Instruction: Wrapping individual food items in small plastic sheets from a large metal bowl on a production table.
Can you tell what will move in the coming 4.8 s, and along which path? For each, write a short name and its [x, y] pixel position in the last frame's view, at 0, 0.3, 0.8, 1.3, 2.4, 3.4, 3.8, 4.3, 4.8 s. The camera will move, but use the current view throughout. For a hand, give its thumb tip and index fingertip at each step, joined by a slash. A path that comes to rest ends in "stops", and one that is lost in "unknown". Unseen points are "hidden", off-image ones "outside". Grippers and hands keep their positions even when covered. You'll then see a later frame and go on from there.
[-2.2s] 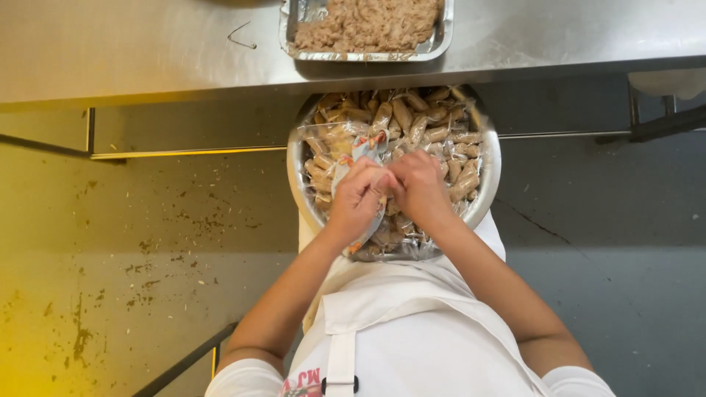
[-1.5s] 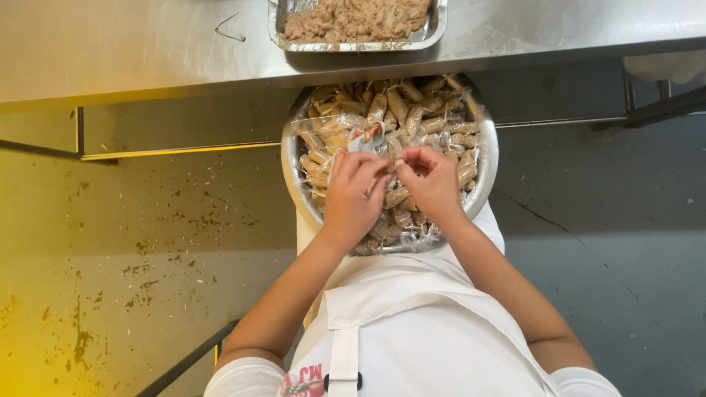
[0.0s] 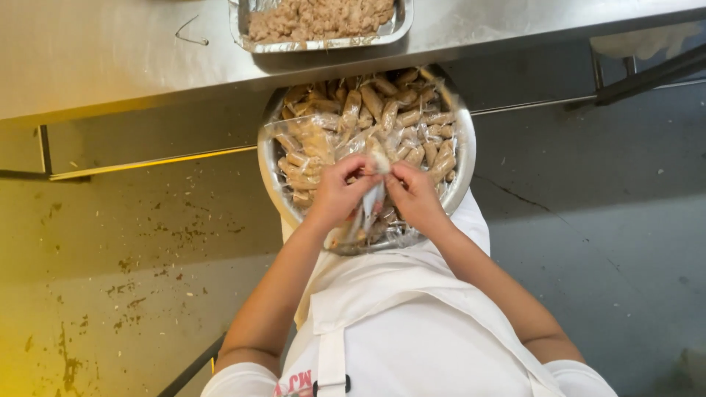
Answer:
light blue cartoon-print cloth: [367, 204] [354, 196] [329, 150] stops
plastic-wrapped brown roll: [381, 168] [361, 169] hidden hidden hidden hidden hidden hidden hidden
plastic-wrapped brown roll: hidden hidden [374, 102] [402, 128] [369, 208] [379, 205] [381, 197] [401, 175] [424, 168]
left hand: [387, 181]/[379, 172] [356, 165]/[349, 176] [348, 141]/[364, 124] [404, 174]/[413, 159] [343, 199]/[359, 186] [341, 134]/[361, 154] [353, 163]/[368, 146] [388, 174]/[384, 166] [291, 108]/[289, 73]
right hand: [383, 174]/[382, 183] [371, 190]/[363, 191] [406, 130]/[378, 111] [410, 153]/[418, 152] [377, 237]/[370, 225] [369, 176]/[358, 186] [374, 177]/[368, 192] [401, 176]/[402, 187] [431, 176]/[419, 182]

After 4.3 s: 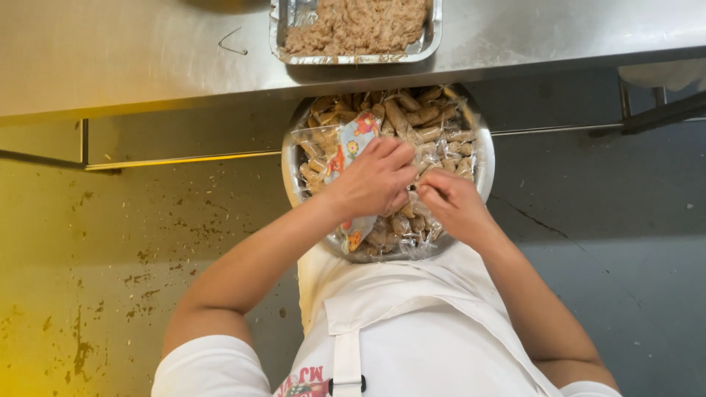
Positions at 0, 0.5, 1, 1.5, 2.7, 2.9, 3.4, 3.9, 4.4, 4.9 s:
light blue cartoon-print cloth: [347, 154] [347, 154] [347, 154] [347, 154] [347, 154] [347, 154] [347, 154] [380, 200] [363, 186] [350, 146]
plastic-wrapped brown roll: [419, 187] [443, 182] [382, 182] [383, 197] [392, 209] [391, 205] [399, 203] [395, 188] [379, 170] hidden
left hand: [407, 186]/[404, 177] [320, 116]/[322, 83] [357, 160]/[371, 174] [375, 165]/[385, 175] [387, 201]/[388, 195] [386, 198]/[389, 196] [377, 156]/[379, 150] [388, 175]/[389, 172] [362, 153]/[361, 152] [299, 37]/outside
right hand: [419, 188]/[420, 199] [449, 190]/[437, 195] [396, 189]/[388, 195] [398, 173]/[395, 171] [393, 200]/[399, 189] [391, 201]/[390, 196] [397, 180]/[389, 178] [391, 185]/[386, 190] [383, 190]/[379, 188] [417, 142]/[403, 137]

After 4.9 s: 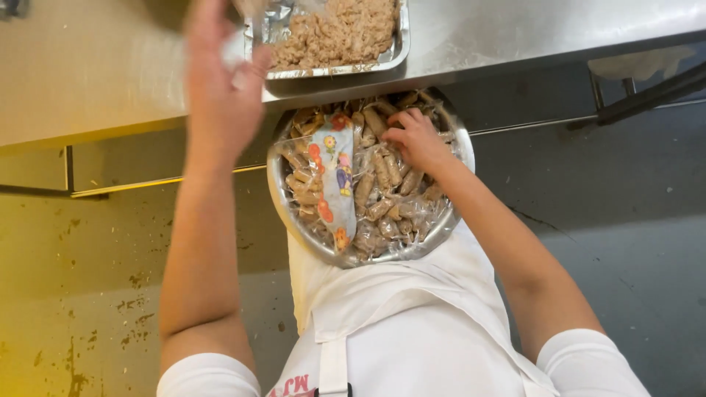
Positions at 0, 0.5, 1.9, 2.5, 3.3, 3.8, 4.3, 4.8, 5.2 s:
light blue cartoon-print cloth: [335, 180] [335, 180] [335, 180] [335, 180] [335, 180] [335, 180] [335, 180] [364, 208] [350, 180]
plastic-wrapped brown roll: [388, 112] [382, 147] [433, 156] [363, 181] [369, 188] [367, 200] [371, 191] [381, 182] [363, 166]
left hand: [268, 48]/outside [373, 137]/[383, 136] [325, 101]/[335, 114] [365, 168]/[363, 168] [363, 176]/[363, 169] [363, 186]/[362, 181] [367, 180]/[367, 180] [380, 178]/[378, 168] [340, 157]/[338, 141]
right hand: [398, 142]/[384, 138] [389, 130]/[391, 131] [438, 164]/[431, 173] [365, 159]/[370, 166] [372, 176]/[373, 171] [367, 181]/[368, 171] [368, 192]/[358, 183] [383, 179]/[376, 184] [385, 170]/[377, 175]

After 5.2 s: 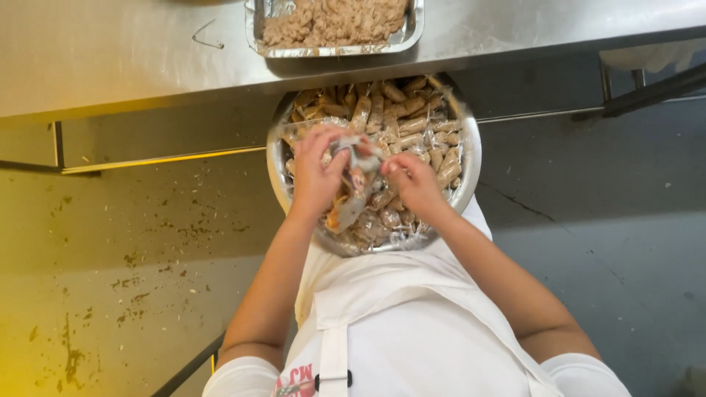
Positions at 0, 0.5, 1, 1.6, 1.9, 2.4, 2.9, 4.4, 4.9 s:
light blue cartoon-print cloth: [355, 176] [344, 138] stops
plastic-wrapped brown roll: hidden [392, 103] [391, 165] [396, 196] [387, 198] [459, 147] [372, 180] [377, 201] [379, 204]
left hand: [347, 153]/[346, 136] outside [396, 144]/[403, 141] [389, 180]/[401, 160] [388, 181]/[382, 173] [291, 36]/[301, 38] [367, 170]/[381, 171] [373, 195]/[375, 187] [364, 170]/[365, 169]
right hand: [391, 167]/[383, 173] [386, 129]/[390, 111] [393, 145]/[383, 142] [390, 174]/[378, 179] [390, 180]/[389, 187] [467, 157]/[453, 171] [360, 165]/[360, 160] [378, 191]/[384, 181] [376, 190]/[368, 189]

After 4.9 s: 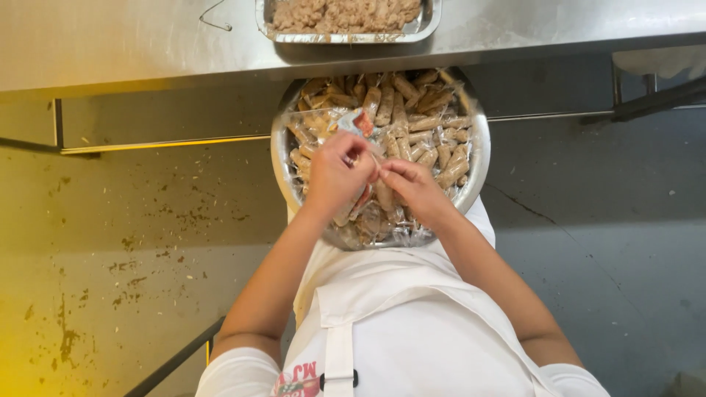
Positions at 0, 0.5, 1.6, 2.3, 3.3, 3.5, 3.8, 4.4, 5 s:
light blue cartoon-print cloth: [360, 128] [371, 173] [342, 151] stops
plastic-wrapped brown roll: [384, 193] [384, 171] hidden hidden hidden hidden hidden hidden hidden
plastic-wrapped brown roll: hidden hidden [408, 111] [401, 193] [484, 151] [458, 152] [392, 161] [337, 197] [351, 191]
left hand: [371, 158]/[371, 156] [382, 167]/[380, 152] [344, 118]/[348, 110] [372, 107]/[384, 128] [313, 35]/[333, 11] [305, 87]/[315, 46] [389, 159]/[402, 166] [479, 175]/[479, 155] [527, 267]/[535, 240]
right hand: [382, 179]/[374, 177] [384, 168]/[380, 169] [412, 125]/[414, 126] [404, 170]/[390, 177] [489, 159]/[472, 167] [457, 154]/[452, 161] [379, 148]/[381, 148] [330, 202]/[336, 199] [307, 225]/[319, 223]

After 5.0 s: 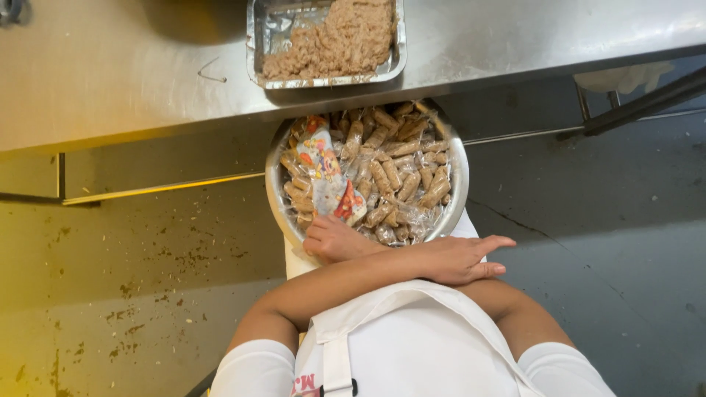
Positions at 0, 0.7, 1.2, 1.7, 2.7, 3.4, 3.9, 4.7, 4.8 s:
light blue cartoon-print cloth: [328, 176] [328, 176] [328, 176] [328, 176] [355, 200] [338, 164] stops
plastic-wrapped brown roll: [341, 213] [359, 201] [354, 215] [356, 217] [368, 193] hidden hidden hidden hidden
plastic-wrapped brown roll: hidden hidden hidden hidden hidden hidden [390, 138] [376, 202] [381, 208]
left hand: [505, 268]/[513, 244] [351, 187]/[355, 180] [360, 209]/[355, 207] [355, 213]/[355, 205] [362, 189]/[358, 181] [357, 173]/[362, 144] [337, 185]/[343, 176] [353, 171]/[360, 167] [373, 193]/[385, 172]
right hand: [302, 249]/[313, 247] [359, 189]/[360, 185] [365, 199]/[360, 191] [358, 211]/[355, 206] [366, 198]/[361, 202] [399, 137]/[387, 131] [398, 136]/[397, 133] [372, 187]/[367, 203] [373, 190]/[363, 191]

